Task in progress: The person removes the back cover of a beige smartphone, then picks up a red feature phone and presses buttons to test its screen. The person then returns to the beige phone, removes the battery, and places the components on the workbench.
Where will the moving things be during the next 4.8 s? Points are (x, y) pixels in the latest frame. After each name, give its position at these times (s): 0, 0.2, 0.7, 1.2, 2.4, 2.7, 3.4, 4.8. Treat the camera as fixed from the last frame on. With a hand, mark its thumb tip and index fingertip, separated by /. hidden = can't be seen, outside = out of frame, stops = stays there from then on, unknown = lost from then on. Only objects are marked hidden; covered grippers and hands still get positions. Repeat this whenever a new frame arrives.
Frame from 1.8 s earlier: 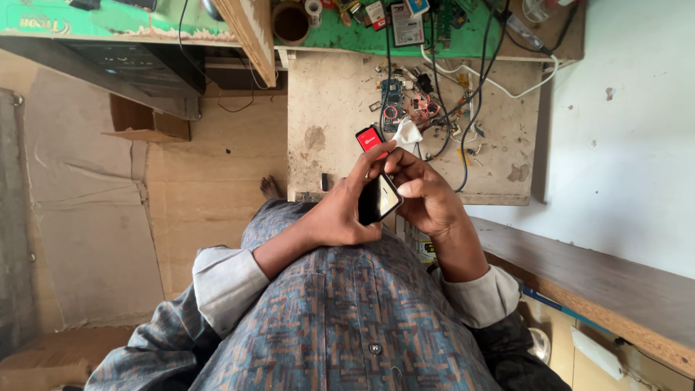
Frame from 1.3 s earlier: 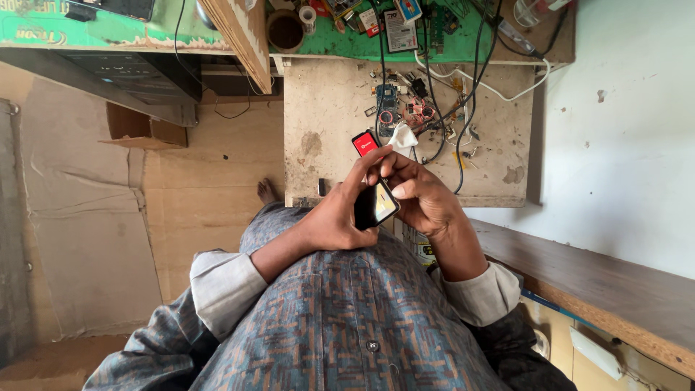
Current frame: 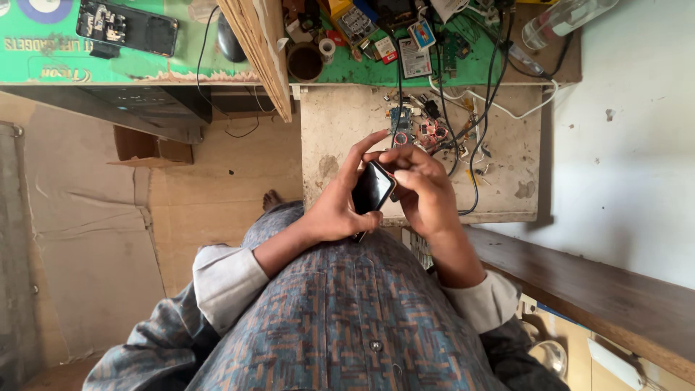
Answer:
beige phone body: (383, 195) (381, 202) (398, 225) (397, 256) (390, 270) (383, 273) (389, 258) (389, 242)
black phone cover with keypad: (370, 193) (371, 200) (384, 227) (386, 261) (381, 278) (375, 281) (378, 262) (376, 243)
left hand: (377, 215)/(384, 126) (374, 222)/(384, 139) (400, 245)/(391, 177) (403, 279)/(404, 208) (396, 290)/(394, 221) (387, 289)/(388, 215) (386, 274)/(408, 221) (377, 261)/(398, 174)
right hand: (400, 180)/(388, 165) (400, 194)/(388, 176) (405, 218)/(401, 196) (415, 263)/(394, 232) (408, 279)/(380, 252) (405, 287)/(377, 239) (402, 268)/(372, 230) (391, 222)/(391, 220)

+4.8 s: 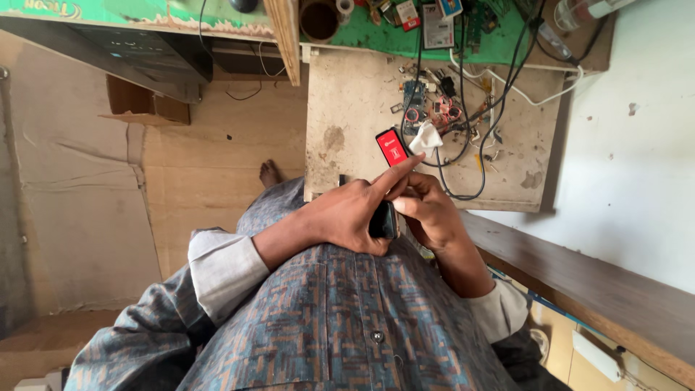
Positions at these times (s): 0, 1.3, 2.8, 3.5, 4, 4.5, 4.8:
beige phone body: (394, 220) (392, 168) (396, 156) (399, 188) (398, 201) (403, 206) (403, 207)
black phone cover with keypad: (381, 220) (383, 169) (386, 153) (389, 183) (390, 197) (393, 201) (394, 202)
left hand: (382, 238)/(412, 149) (387, 152)/(368, 121) (401, 169)/(403, 110) (404, 203)/(411, 141) (405, 218)/(410, 157) stops
right hand: (397, 200)/(397, 198) (412, 201)/(406, 187) (399, 163)/(405, 166) (408, 180)/(404, 146) (413, 185)/(407, 159) (416, 190)/(410, 165) (414, 191)/(410, 166)

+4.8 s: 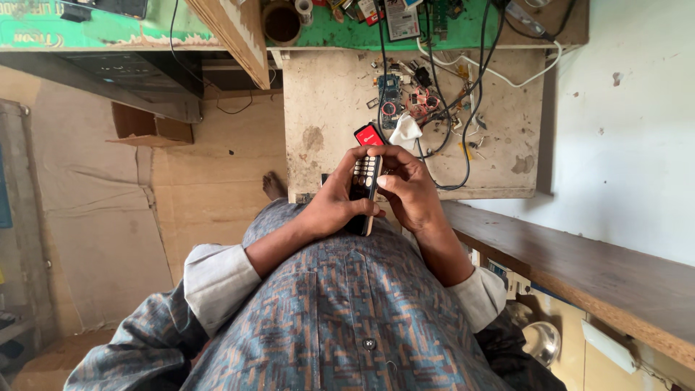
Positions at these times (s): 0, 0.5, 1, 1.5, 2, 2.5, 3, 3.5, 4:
beige phone body: (371, 197) (365, 190) (359, 186) (366, 199) (349, 171) (362, 160) (381, 152) stops
black phone cover with keypad: (362, 192) (355, 186) (347, 183) (353, 196) (339, 170) (356, 156) (376, 145) (350, 138) (315, 125)
left hand: (376, 209)/(377, 151) (372, 203)/(371, 143) (362, 199)/(359, 135) (368, 214)/(367, 152) (360, 177)/(332, 126) (372, 162)/(350, 117) (391, 151)/(379, 119) (359, 129)/(375, 115) (325, 128)/(314, 102)
right hand: (381, 180)/(375, 155) (374, 173)/(367, 145) (366, 171)/(359, 142) (381, 168)/(370, 153) (357, 166)/(355, 161) (367, 151)/(362, 150) (386, 140)/(384, 132) (391, 138)/(386, 133) (383, 142)/(383, 134)

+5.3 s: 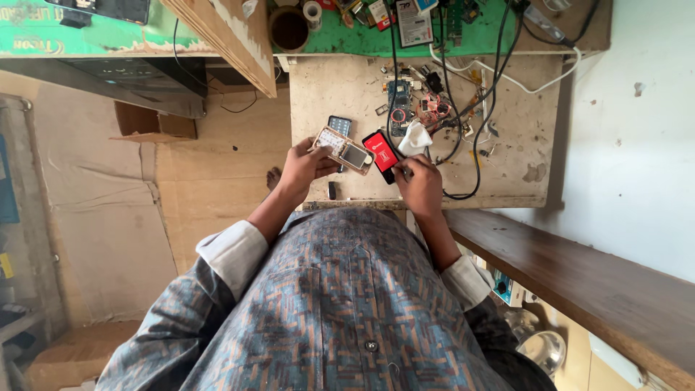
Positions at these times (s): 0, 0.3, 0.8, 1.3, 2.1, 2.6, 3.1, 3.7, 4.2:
beige phone body: (343, 151) (347, 151) (351, 169) (372, 167) (329, 128) (331, 130) (331, 130) hidden hidden
left hand: (332, 140)/(334, 137) (330, 138)/(341, 142) (357, 162)/(365, 151) (341, 162)/(349, 157) (314, 138)/(313, 130) (303, 170)/(308, 164) (186, 226)/(193, 218) outside outside
right hand: (390, 163)/(395, 157) (387, 154)/(384, 146) (364, 171)/(366, 156) (395, 153)/(388, 144) (375, 160)/(377, 150) (361, 189)/(363, 185) (248, 181)/(252, 179) outside outside

